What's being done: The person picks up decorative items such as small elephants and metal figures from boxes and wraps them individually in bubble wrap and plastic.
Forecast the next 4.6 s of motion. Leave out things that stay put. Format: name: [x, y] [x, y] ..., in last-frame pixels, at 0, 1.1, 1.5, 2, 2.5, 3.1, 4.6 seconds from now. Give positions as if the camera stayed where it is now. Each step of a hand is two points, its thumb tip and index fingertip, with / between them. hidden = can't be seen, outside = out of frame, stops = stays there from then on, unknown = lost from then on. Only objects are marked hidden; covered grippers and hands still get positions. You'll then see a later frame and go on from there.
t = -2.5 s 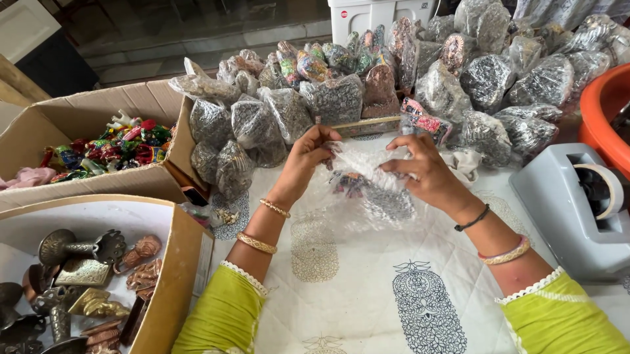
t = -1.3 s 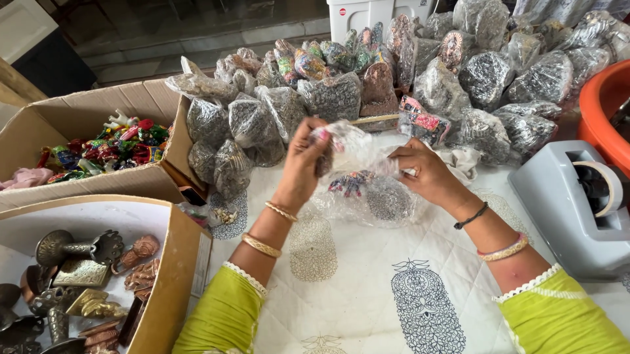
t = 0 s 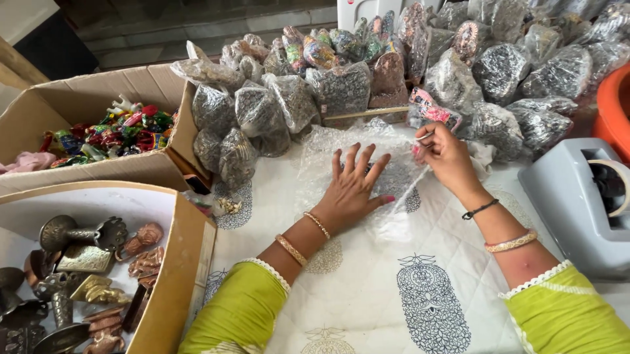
clear bubble wrap sheet: [364, 182] [388, 191] [377, 186] [376, 180] [379, 180] [365, 177] [368, 195]
small dark painted elephant: [354, 177] [354, 177] [354, 177] [350, 181] [253, 108] hidden hidden
left hand: [394, 203]/[387, 156] [333, 161]/[336, 152] [337, 163]/[343, 127] [332, 180]/[342, 150] [242, 91]/[249, 83] [128, 111]/[123, 107] [382, 183]/[361, 154]
right hand: [415, 151]/[419, 136] [417, 145]/[419, 135] [369, 198]/[369, 157] [371, 197]/[369, 159] [364, 199]/[361, 160] [355, 205]/[347, 168] [404, 165]/[400, 145]

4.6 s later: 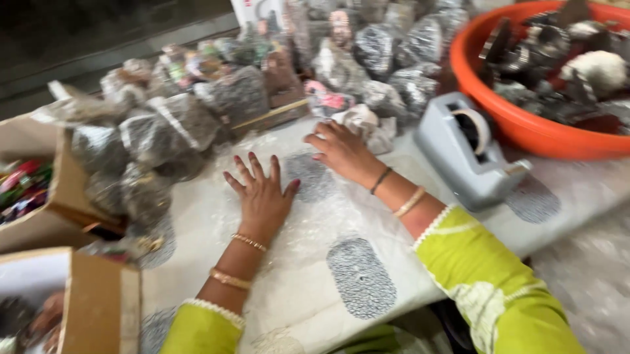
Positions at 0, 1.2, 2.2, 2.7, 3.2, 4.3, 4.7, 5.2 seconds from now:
clear bubble wrap sheet: [290, 197] [288, 191] [259, 220] [282, 210] [280, 211] [245, 227] stops
white wiping cloth: [366, 127] [366, 127] [366, 127] [366, 127] [366, 127] [366, 127] [334, 137] [243, 172]
leaf-shaped metal ornament with pedestal: hidden hidden hidden [522, 106] [518, 104] [276, 154] [266, 175] [274, 191]
left hand: [300, 182]/[274, 157] [301, 185]/[287, 160] [235, 153]/[233, 155] [256, 165]/[256, 163] [257, 167]/[257, 165] [239, 148]/[275, 142] [237, 157]/[262, 154] [241, 160]/[263, 155]
right hand: [315, 159]/[305, 141] [564, 245]/[569, 245] [588, 86]/[594, 86] [542, 105]/[545, 80] [536, 124]/[527, 108] [304, 162]/[289, 157] [336, 154]/[325, 136] [256, 165]/[241, 151]

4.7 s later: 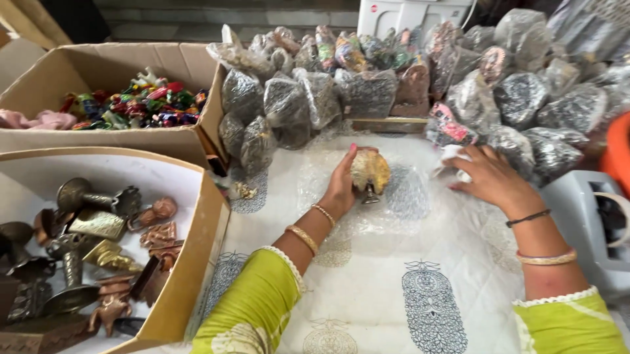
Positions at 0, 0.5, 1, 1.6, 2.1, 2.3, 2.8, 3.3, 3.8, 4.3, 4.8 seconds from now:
clear bubble wrap sheet: [369, 202] [369, 202] [369, 202] [369, 202] [369, 202] [369, 202] [369, 202] [369, 202] [419, 214] [406, 211] [404, 205]
white wiping cloth: [453, 163] [370, 163] [345, 167] [374, 172] [394, 168] [415, 167] [408, 161] [473, 145] [516, 165] stops
leaf-shaped metal ornament with pedestal: [369, 173] [366, 191] [360, 183] [351, 171] [362, 189] [341, 177] [366, 177] [357, 160] [369, 166] [371, 182] [373, 186]
left hand: [353, 147]/[372, 152] [351, 151]/[367, 154] [337, 150]/[356, 152] [333, 143]/[343, 148] [346, 148]/[352, 160] [327, 143]/[335, 154] [357, 144]/[359, 145] [341, 134]/[342, 148] [351, 148]/[352, 157] [353, 159]/[354, 166] [359, 166]/[360, 172]
right hand: [449, 181]/[444, 159] [379, 161]/[372, 144] [357, 181]/[349, 154] [372, 170]/[356, 159] [405, 155]/[367, 158] [407, 155]/[376, 155] [368, 174]/[364, 164] [427, 150]/[444, 158] [419, 215]/[414, 187] [398, 204]/[402, 182] [409, 189]/[414, 170]

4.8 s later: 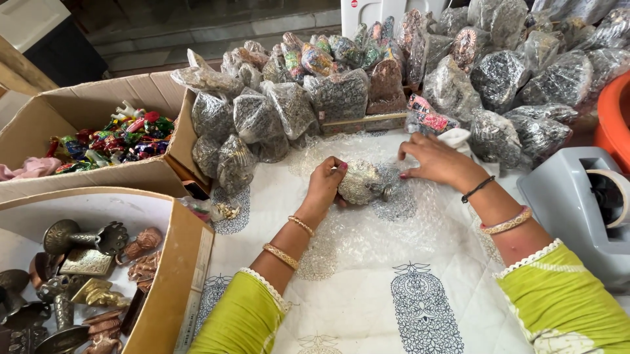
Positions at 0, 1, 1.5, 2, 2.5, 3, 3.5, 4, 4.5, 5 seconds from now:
clear bubble wrap sheet: [384, 202] [385, 189] [383, 197] [379, 203] [374, 203] [374, 205] [385, 207] [381, 205] [380, 204] [371, 195]
left hand: [345, 164]/[348, 171] [347, 167]/[345, 169] [356, 177]/[342, 162] [357, 178]/[340, 162] [332, 161]/[325, 155] [332, 155]/[313, 144] [362, 176]/[362, 153] [378, 204]/[389, 190] [362, 181]/[371, 173] [348, 174]/[349, 150]
right hand: [400, 181]/[403, 161] [418, 145]/[415, 140] [403, 151]/[396, 139] [379, 186]/[370, 180] [375, 196]/[354, 172] [375, 197]/[354, 180] [378, 187]/[372, 178] [370, 175]/[369, 164] [364, 183]/[366, 165] [376, 173]/[368, 163]

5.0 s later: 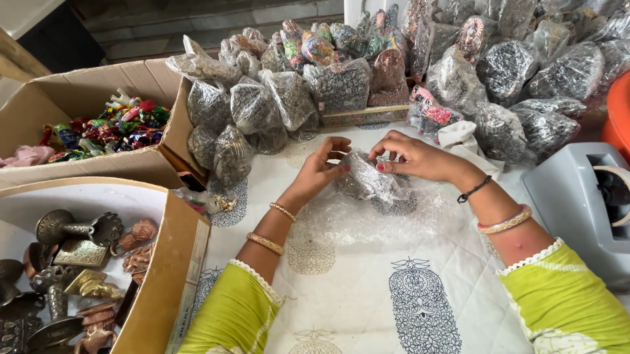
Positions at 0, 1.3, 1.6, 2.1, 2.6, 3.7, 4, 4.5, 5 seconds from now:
clear bubble wrap sheet: [374, 192] [376, 190] [374, 193] [365, 189] [374, 183] [379, 199] stops
left hand: [350, 170]/[352, 145] [347, 181]/[370, 168] [347, 178]/[364, 168] [349, 177]/[365, 158] [347, 177]/[368, 165] [350, 184]/[344, 184] [358, 176]/[359, 179] [350, 177]/[360, 177] [356, 183]/[350, 173]
right hand: [379, 169]/[371, 159] [377, 144]/[373, 140] [371, 170]/[368, 163] [377, 185]/[370, 176] [385, 145]/[384, 143] [372, 185]/[365, 171] [372, 177]/[367, 163] [368, 182]/[370, 169] [370, 176]/[369, 169]

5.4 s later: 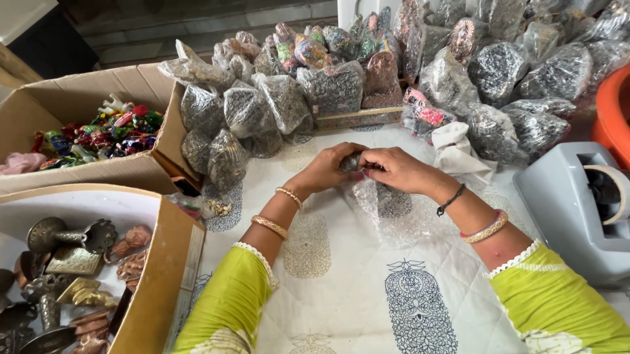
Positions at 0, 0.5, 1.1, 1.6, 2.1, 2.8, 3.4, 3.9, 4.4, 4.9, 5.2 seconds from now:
clear bubble wrap sheet: [382, 197] [371, 188] [365, 178] [367, 179] [372, 175] [386, 177] [384, 178] [378, 181] [382, 183] [382, 180] [381, 178]
leaf-shaped metal ornament with pedestal: [358, 169] [357, 177] [356, 178] [361, 178] [365, 172] [370, 174] stops
left hand: [364, 181]/[366, 151] [360, 175]/[356, 157] [361, 173]/[356, 155] [361, 176]/[359, 156] [373, 185]/[361, 157] [371, 177]/[361, 157] [373, 178]/[364, 154] [366, 175]/[372, 164] [367, 177]/[371, 174] [366, 178]/[374, 176] [364, 177]/[369, 173]
right hand: [367, 175]/[364, 166] [362, 211]/[353, 182] [370, 214]/[376, 188] [377, 177]/[383, 161] [377, 176]/[376, 160] [391, 161]/[391, 158] [387, 172]/[390, 161] [385, 184]/[383, 173] [381, 180]/[388, 164] [393, 178]/[392, 166] [391, 179]/[377, 163]

